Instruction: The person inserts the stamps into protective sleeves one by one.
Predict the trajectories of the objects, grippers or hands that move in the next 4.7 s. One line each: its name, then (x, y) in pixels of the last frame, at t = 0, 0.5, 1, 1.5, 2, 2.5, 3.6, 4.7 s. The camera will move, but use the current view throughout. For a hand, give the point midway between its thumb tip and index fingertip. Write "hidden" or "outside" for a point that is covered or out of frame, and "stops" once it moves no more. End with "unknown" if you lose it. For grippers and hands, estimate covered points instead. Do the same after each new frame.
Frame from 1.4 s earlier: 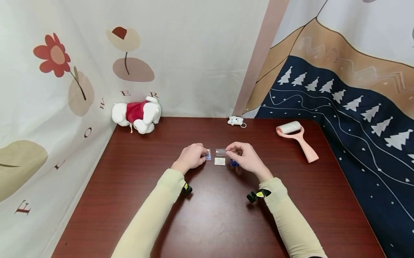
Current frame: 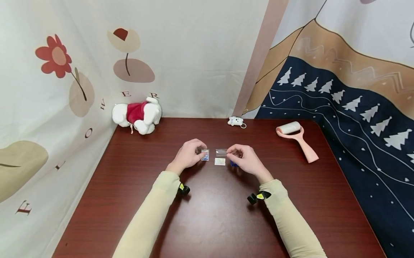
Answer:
cream white stamp: (220, 161) (220, 161) (220, 161) (219, 161) (220, 164) (224, 161) (230, 162) (229, 161)
left hand: (200, 152) (202, 154) (204, 155) (204, 154) (205, 154) (211, 152) (216, 151) (209, 150)
right hand: (221, 155) (218, 161) (216, 161) (216, 161) (217, 162) (222, 161) (227, 161) (226, 160)

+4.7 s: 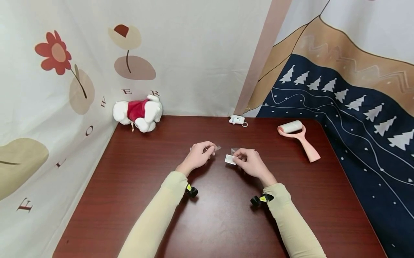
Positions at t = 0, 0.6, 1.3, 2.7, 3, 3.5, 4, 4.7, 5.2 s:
left hand: (210, 148) (209, 151) (211, 153) (214, 155) stops

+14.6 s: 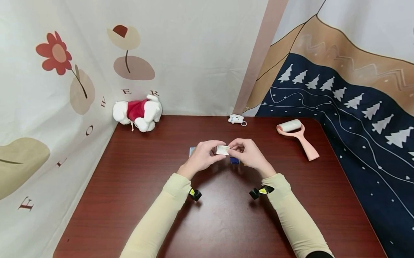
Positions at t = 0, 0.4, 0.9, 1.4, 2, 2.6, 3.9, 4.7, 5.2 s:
left hand: (220, 151) (217, 150) (219, 153) (213, 153) (212, 155) (211, 152) (218, 153) (218, 152) (222, 150)
right hand: (222, 150) (223, 149) (223, 147) (226, 149) (228, 150) (232, 153) (228, 161) stops

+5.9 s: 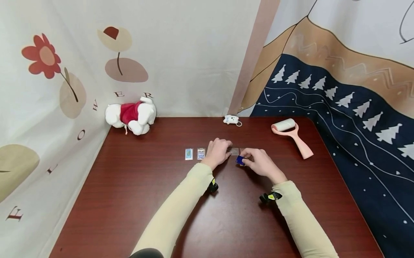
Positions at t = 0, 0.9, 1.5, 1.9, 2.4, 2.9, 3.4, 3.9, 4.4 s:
dark blue stamp: (241, 161) (241, 155) (234, 148) (228, 150) (226, 154) stops
clear plastic sleeve: (234, 151) (226, 148) (221, 152) (219, 157) (219, 159) (220, 159) stops
left hand: (226, 150) (221, 147) (214, 153) (212, 157) (213, 159) (213, 159) (214, 158) stops
right hand: (236, 159) (235, 153) (229, 147) (224, 148) (221, 152) stops

